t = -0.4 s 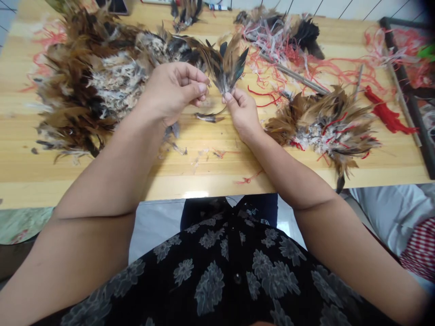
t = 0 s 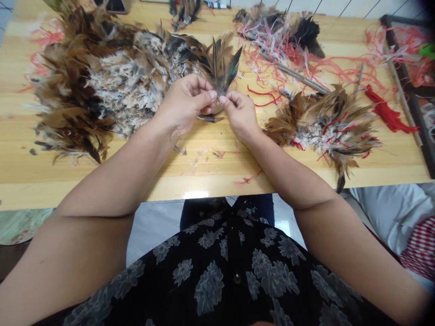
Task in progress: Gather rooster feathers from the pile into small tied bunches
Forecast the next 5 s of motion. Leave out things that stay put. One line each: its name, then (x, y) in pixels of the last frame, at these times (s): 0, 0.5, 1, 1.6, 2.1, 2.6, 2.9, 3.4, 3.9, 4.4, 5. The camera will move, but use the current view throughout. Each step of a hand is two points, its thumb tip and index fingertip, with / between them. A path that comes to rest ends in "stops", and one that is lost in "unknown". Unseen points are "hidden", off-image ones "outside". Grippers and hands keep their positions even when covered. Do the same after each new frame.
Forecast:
bunch of brown and black rooster feathers: (222, 69) (223, 69) (217, 70) (213, 67) (211, 67) (217, 64) (227, 62) (227, 63) (225, 64) (221, 67) (219, 67)
thin dark curved feather: (211, 113) (211, 113) (211, 113) (211, 113) (211, 113) (211, 113) (213, 113) (205, 97) (198, 74) (203, 77) (205, 81)
small grey-brown feather: (210, 119) (210, 119) (210, 119) (210, 119) (210, 119) (210, 119) (210, 119) (205, 109) (203, 119) stops
left hand: (228, 92)/(205, 92) (234, 92)/(206, 91) (229, 94)/(210, 100) stops
right hand: (209, 91)/(221, 108) (202, 92)/(221, 108) (213, 99)/(221, 108) (204, 98)/(217, 108) (198, 101)/(215, 111) (210, 96)/(216, 110) (218, 91)/(224, 104) (217, 89)/(224, 105) (215, 90)/(222, 106) (208, 88)/(219, 108) (204, 87)/(217, 108)

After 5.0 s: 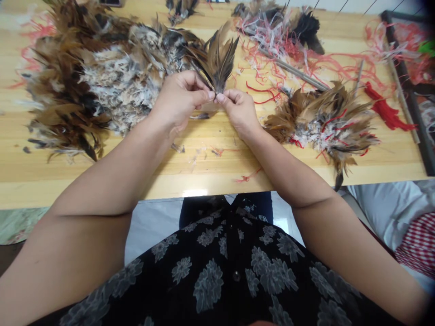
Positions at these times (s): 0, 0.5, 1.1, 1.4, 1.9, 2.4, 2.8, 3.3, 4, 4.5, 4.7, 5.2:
small grey-brown feather: (201, 116) (201, 116) (201, 116) (201, 116) (207, 113) (201, 78) (204, 81) hidden hidden hidden hidden hidden
left hand: (220, 97)/(203, 93) (224, 98)/(204, 95) (228, 98)/(206, 98) (205, 107)/(200, 103) (195, 115)/(193, 117) (208, 93)/(207, 88) (211, 99)/(204, 93) (225, 98)/(208, 98) (221, 96)/(207, 99) (186, 57)/(170, 43) (171, 67)/(163, 61) (171, 129)/(164, 133)
right hand: (201, 84)/(216, 105) (205, 92)/(216, 107) (197, 100)/(214, 111) (206, 94)/(214, 108) (211, 87)/(216, 104) (208, 86)/(215, 105) (202, 90)/(214, 107) (208, 96)/(215, 109) (200, 98)/(212, 112) (211, 91)/(219, 105) (210, 90)/(219, 104) (207, 87)/(215, 103)

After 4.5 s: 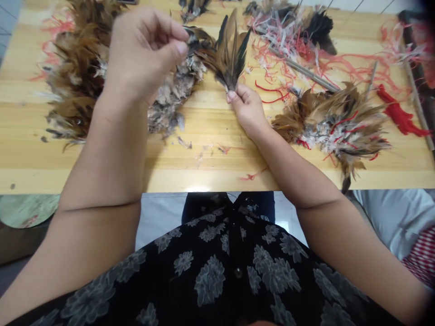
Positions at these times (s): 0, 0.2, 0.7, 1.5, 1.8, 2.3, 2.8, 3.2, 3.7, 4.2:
bunch of brown and black rooster feathers: (230, 58) (229, 56) (223, 55) (226, 55) (224, 59) (223, 63) (222, 64) (223, 64) (220, 65) (217, 65)
small fluffy grey feather: (179, 121) (179, 121) (179, 118) (201, 77) (212, 74) hidden hidden hidden hidden hidden
left hand: (199, 54)/(185, 40) (184, 63)/(177, 58) (179, 126)/(172, 129) (211, 84)/(195, 85) (220, 85)/(212, 82) (223, 91)/(206, 91) (217, 92)/(207, 92) (215, 93)/(204, 89) (234, 94)/(207, 93) (234, 95)/(217, 94)
right hand: (220, 89)/(227, 103) (219, 88)/(227, 103) (216, 85)/(223, 101) (217, 83)/(219, 100) (210, 88)/(216, 102) (210, 93)/(217, 105) (206, 90)/(220, 106) (204, 91)/(220, 106) (211, 97)/(221, 109) (211, 100)/(221, 111)

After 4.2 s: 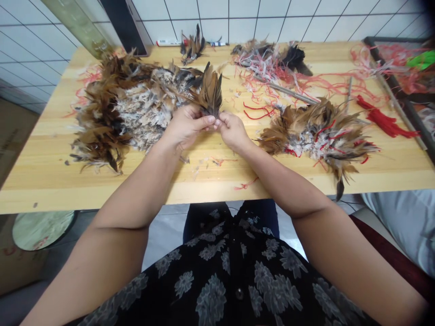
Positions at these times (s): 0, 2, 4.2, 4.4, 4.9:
bunch of brown and black rooster feathers: (209, 93) (204, 89) (231, 80) (236, 77) (227, 86)
left hand: (225, 115)/(210, 116) (243, 91)/(232, 86) (221, 111)/(205, 112) (213, 107)/(200, 106) (234, 116)/(221, 118)
right hand: (207, 120)/(216, 129) (208, 115)/(224, 124) (225, 102)/(230, 113) (231, 100)/(234, 111) (220, 108)/(233, 118)

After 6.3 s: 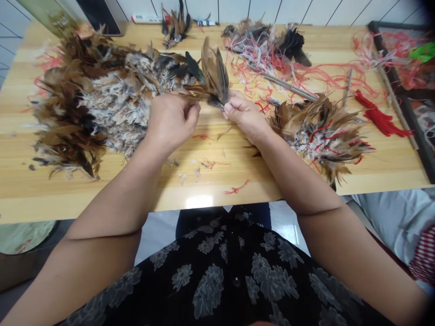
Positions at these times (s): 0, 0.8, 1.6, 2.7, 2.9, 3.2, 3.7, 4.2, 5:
bunch of brown and black rooster feathers: (213, 80) (220, 117) (209, 86) (218, 82) (215, 83) (210, 84) (211, 87) (211, 83) (211, 82)
thin white tying string: (212, 107) (219, 119) (227, 113) (218, 112) (219, 113) (216, 116) (213, 117) (211, 117) (211, 120)
left hand: (199, 108)/(193, 117) (213, 116)/(209, 127) (225, 122)/(218, 128) (219, 114)/(209, 118) (222, 119)/(210, 122) (217, 116)/(205, 117) (216, 118)/(209, 112) (221, 122)/(213, 113) (219, 114)/(208, 112)
right hand: (216, 102)/(228, 118) (227, 117)/(222, 126) (223, 107)/(224, 115) (211, 113)/(224, 115) (209, 117)/(221, 118) (208, 120)/(219, 123) (206, 114)/(214, 125) (213, 111)/(219, 125) (203, 107)/(221, 128)

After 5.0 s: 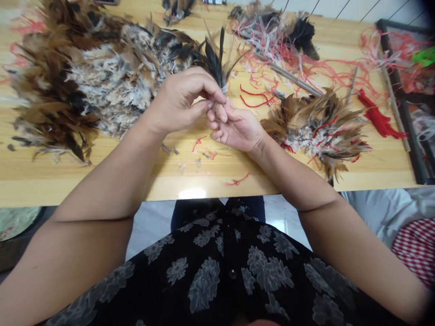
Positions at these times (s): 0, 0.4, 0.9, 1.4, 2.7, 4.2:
thin white tying string: (215, 109) (214, 108) (215, 107) (216, 109) (220, 97) (218, 95)
left hand: (224, 102)/(211, 99) (222, 110)/(211, 103) (214, 114)/(218, 98) (216, 113)/(217, 102) (212, 97)/(212, 87) (215, 101)/(218, 81)
right hand: (207, 93)/(225, 117) (207, 94)/(227, 117) (210, 90)/(226, 117) (216, 97)/(230, 118) (217, 92)/(226, 115) (219, 94)/(227, 115)

